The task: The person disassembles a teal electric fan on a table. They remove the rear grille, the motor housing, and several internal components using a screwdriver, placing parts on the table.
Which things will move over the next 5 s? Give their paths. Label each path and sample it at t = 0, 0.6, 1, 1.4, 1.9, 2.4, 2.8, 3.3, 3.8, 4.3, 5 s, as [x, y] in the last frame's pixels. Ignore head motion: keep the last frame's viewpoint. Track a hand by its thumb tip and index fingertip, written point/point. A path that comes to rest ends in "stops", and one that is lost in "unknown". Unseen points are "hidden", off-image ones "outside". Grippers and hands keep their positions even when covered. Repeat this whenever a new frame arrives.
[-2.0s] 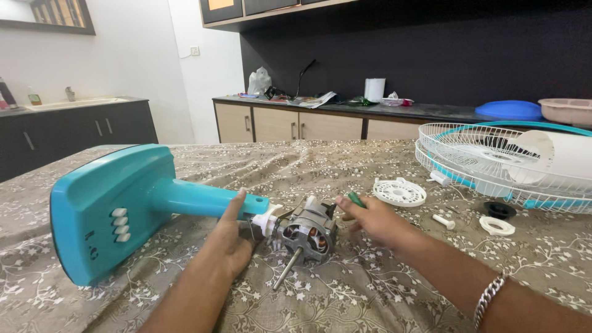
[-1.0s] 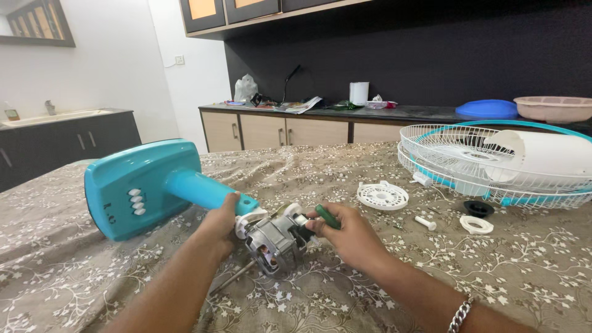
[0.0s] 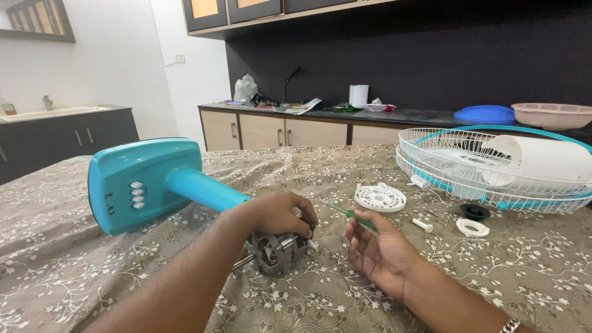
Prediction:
green-handled screwdriver: [355, 217] [342, 246] [341, 246] [340, 245] [340, 245] [339, 244] [340, 243] [334, 237] [337, 237] [336, 235] [332, 232]
right hand: [361, 214]/[355, 218] [340, 235]/[316, 244] [339, 236]/[316, 244] [338, 235]/[316, 242] [338, 235]/[318, 239] [337, 236]/[317, 239] [338, 236]/[317, 239] [329, 237]/[325, 246] [331, 235]/[331, 245] [326, 235]/[328, 236] [326, 234]/[328, 242]

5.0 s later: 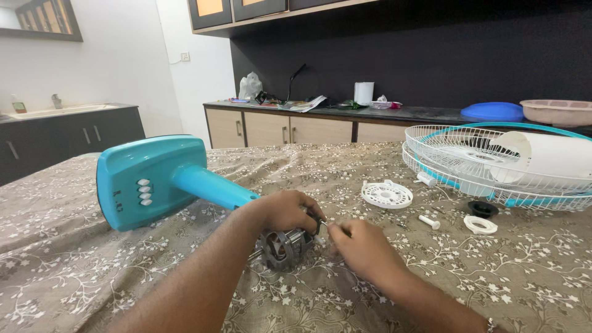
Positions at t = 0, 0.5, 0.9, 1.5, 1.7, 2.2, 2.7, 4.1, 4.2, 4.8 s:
green-handled screwdriver: [337, 228] [340, 230] [341, 228] [340, 231] [339, 233] [337, 225] [332, 216] [345, 235] stops
left hand: [312, 232]/[320, 219] [312, 233]/[320, 219] [312, 231]/[319, 219] [310, 233]/[318, 221] [311, 233]/[319, 221] [313, 231]/[319, 218] [315, 218]/[317, 207] [315, 233]/[312, 214] [316, 232]/[311, 215] [311, 227]/[312, 213]
right hand: [331, 231]/[333, 239] [333, 231]/[335, 231] [334, 230]/[334, 223] [333, 233]/[333, 220] [331, 232]/[339, 233] [330, 231]/[333, 227] [328, 219]/[321, 236] [324, 215]/[316, 233] [325, 214]/[317, 232] [329, 217]/[319, 230]

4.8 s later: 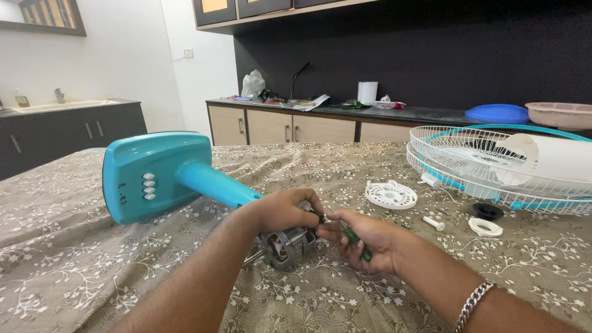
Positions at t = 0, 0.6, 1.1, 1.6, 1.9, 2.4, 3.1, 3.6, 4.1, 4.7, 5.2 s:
green-handled screwdriver: [352, 237] [350, 235] [355, 238] [354, 213] [349, 214] [349, 218] [368, 209] [453, 223] [458, 223] [441, 218] [429, 207]
black plastic gearbox cover: hidden hidden hidden [319, 225] [321, 222] [319, 225] [342, 231] [418, 226] [428, 233] stops
left hand: [316, 226]/[317, 212] [316, 222]/[317, 212] [317, 223]/[317, 213] [315, 220]/[320, 209] [317, 224]/[322, 205] [314, 190]/[323, 198] [315, 196]/[323, 205] [322, 207]/[321, 205] [318, 213]/[321, 205] [316, 214]/[320, 205] [311, 193]/[309, 191]
right hand: [335, 216]/[325, 230] [331, 211]/[325, 230] [332, 219]/[328, 228] [342, 220]/[338, 225] [333, 223]/[329, 218] [330, 223]/[323, 216] [354, 216]/[350, 217] [439, 228]/[435, 223] [437, 226]/[448, 230] [428, 226]/[435, 222] [408, 211]/[416, 217]

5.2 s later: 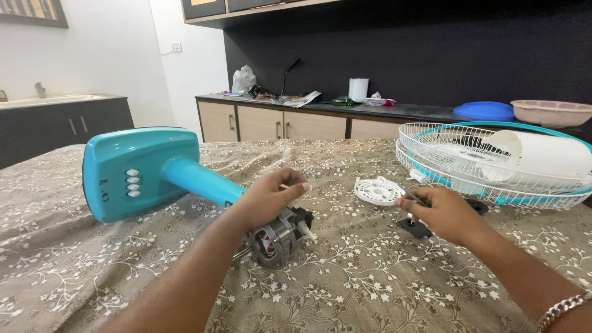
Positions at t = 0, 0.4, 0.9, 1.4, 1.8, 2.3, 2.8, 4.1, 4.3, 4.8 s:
green-handled screwdriver: [418, 200] [345, 202] [327, 226] [355, 217] [371, 210] [392, 211] [352, 256] [414, 197] [413, 195] [369, 192]
white plastic gear shaft: [308, 231] [308, 231] [317, 226] [326, 221] [325, 216] [378, 183] [326, 220] [396, 206] [391, 205] [396, 206]
left hand: [302, 187]/[299, 185] [227, 164]/[218, 166] [310, 231]/[304, 192] [311, 239]/[311, 194] [333, 231]/[327, 196] [321, 219]/[312, 201] [332, 228]/[325, 207] [210, 173]/[224, 182] [219, 178]/[230, 182] [224, 181]/[227, 183]
right hand: [398, 203]/[405, 210] [338, 211]/[336, 221] [313, 235]/[318, 239] [338, 228]/[340, 238] [344, 211]/[339, 213] [389, 183]/[376, 191] [338, 201]/[327, 228] [393, 212]/[401, 202] [392, 208]/[402, 203] [347, 197]/[355, 202]

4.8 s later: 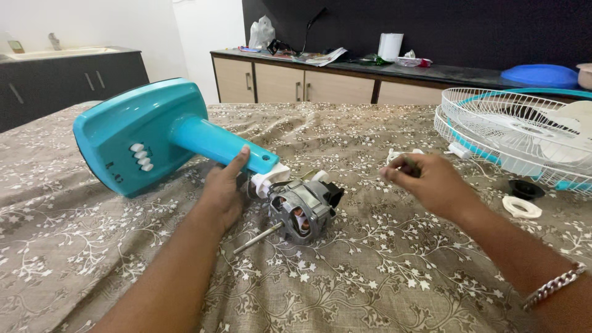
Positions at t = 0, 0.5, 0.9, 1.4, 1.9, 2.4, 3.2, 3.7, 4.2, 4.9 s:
teal fan stand with motor: [196, 136] [183, 136] [185, 136] [177, 135] [178, 135] [169, 136] [184, 142] [190, 159] [200, 150] [200, 145]
green-handled screwdriver: [411, 167] [366, 197] [362, 202] [363, 202] [372, 196] hidden hidden [363, 250] [406, 181] [422, 199]
left hand: [244, 148]/[247, 151] [241, 147]/[244, 152] [248, 149]/[255, 152] [240, 142]/[247, 148] [235, 145]/[246, 150] [242, 145]/[239, 142] [284, 135]/[260, 139] [278, 154]/[264, 157] [256, 148]/[258, 156] [246, 145]/[253, 145]
right hand: [385, 172]/[391, 178] [345, 207]/[348, 209] [344, 214]/[347, 210] [344, 211]/[348, 205] [340, 214]/[350, 195] [286, 249]/[269, 215] [375, 198]/[362, 187] [366, 233]/[344, 225] [370, 189]/[376, 171] [365, 163]/[379, 196]

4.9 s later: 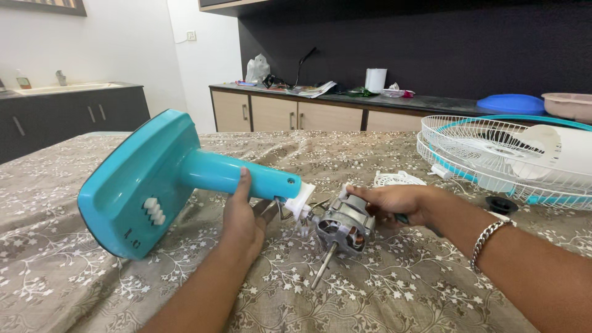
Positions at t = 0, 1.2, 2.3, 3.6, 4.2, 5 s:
teal fan stand with motor: [204, 171] [179, 109] [211, 163] [190, 112] [161, 166] [161, 188]
green-handled screwdriver: [401, 218] [360, 156] hidden [350, 175] [337, 196] [338, 214]
left hand: [242, 172]/[248, 172] [229, 107]/[221, 112] [255, 171]/[247, 176] [239, 118]/[237, 121] [218, 155]/[226, 152] [214, 181]/[198, 175]
right hand: [349, 186]/[363, 217] [335, 174]/[332, 161] [340, 195]/[341, 224] [323, 192]/[320, 187] [323, 209]/[335, 179] [324, 229]/[334, 194]

